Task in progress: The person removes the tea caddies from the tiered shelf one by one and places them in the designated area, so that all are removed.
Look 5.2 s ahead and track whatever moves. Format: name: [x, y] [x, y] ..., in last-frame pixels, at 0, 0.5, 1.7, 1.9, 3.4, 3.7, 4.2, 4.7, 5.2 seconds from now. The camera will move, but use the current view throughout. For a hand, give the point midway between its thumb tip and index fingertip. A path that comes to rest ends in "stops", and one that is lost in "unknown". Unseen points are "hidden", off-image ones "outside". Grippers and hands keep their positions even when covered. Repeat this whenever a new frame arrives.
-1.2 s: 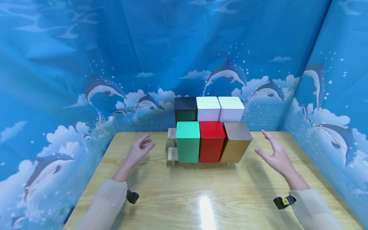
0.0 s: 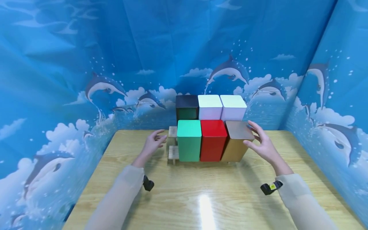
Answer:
gold tea caddy: [237, 141] [237, 141] [238, 143] [239, 147] [233, 166] [227, 168] [216, 171] [210, 173] [201, 173]
right hand: [246, 131] [244, 131] [245, 135] [246, 138] [240, 160] [233, 162] [222, 165] [216, 166] [206, 166]

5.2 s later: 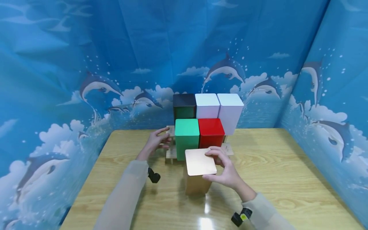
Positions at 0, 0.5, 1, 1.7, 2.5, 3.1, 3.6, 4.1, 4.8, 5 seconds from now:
gold tea caddy: [200, 172] [189, 173] [181, 172] stops
right hand: [205, 165] [193, 166] [185, 165] [182, 166] [192, 166] [205, 163] [212, 160] [221, 155] [224, 137] [222, 134]

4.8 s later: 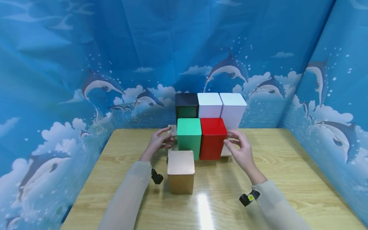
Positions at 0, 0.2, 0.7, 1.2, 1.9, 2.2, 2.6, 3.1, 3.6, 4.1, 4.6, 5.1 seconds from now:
red tea caddy: [213, 139] [213, 139] [213, 139] [213, 139] [215, 143] [215, 144] [215, 146] [218, 150] [223, 155] [225, 158] [223, 165] [216, 169]
right hand: [226, 137] [225, 134] [222, 130] [221, 132] [223, 142] [221, 144] [221, 145] [225, 148] [230, 152] [232, 156] [229, 161] [222, 164]

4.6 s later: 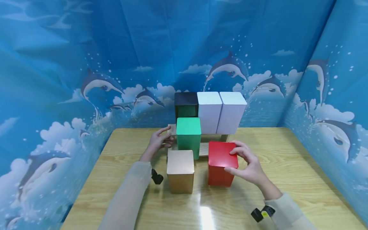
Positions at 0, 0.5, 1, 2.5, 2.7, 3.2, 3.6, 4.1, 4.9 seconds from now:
red tea caddy: [223, 164] [216, 169] [212, 171] [207, 171] stops
right hand: [229, 161] [222, 164] [217, 166] [212, 168] [213, 167] [212, 161] [209, 152] [203, 136] [196, 130]

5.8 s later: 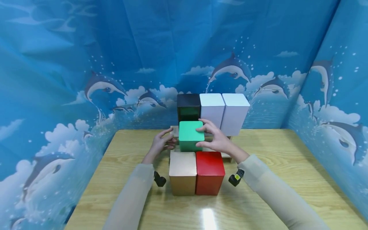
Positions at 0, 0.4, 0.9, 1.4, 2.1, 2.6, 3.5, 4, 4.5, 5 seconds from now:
green tea caddy: [191, 139] [192, 139] [195, 140] [201, 140] [213, 139] [221, 142] [237, 149] [240, 155] [240, 165] [239, 172]
right hand: [195, 138] [195, 137] [199, 138] [206, 138] [218, 137] [228, 138] [244, 145] [248, 152] [247, 161] [247, 168]

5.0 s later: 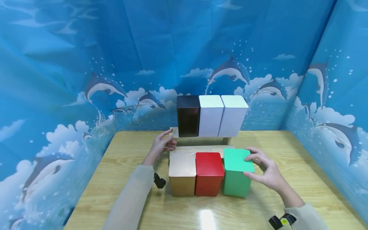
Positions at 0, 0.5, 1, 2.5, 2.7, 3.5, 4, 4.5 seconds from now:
right hand: [246, 168] [244, 172] [243, 171] [249, 161] [250, 157] [258, 138] [256, 128] [255, 118]

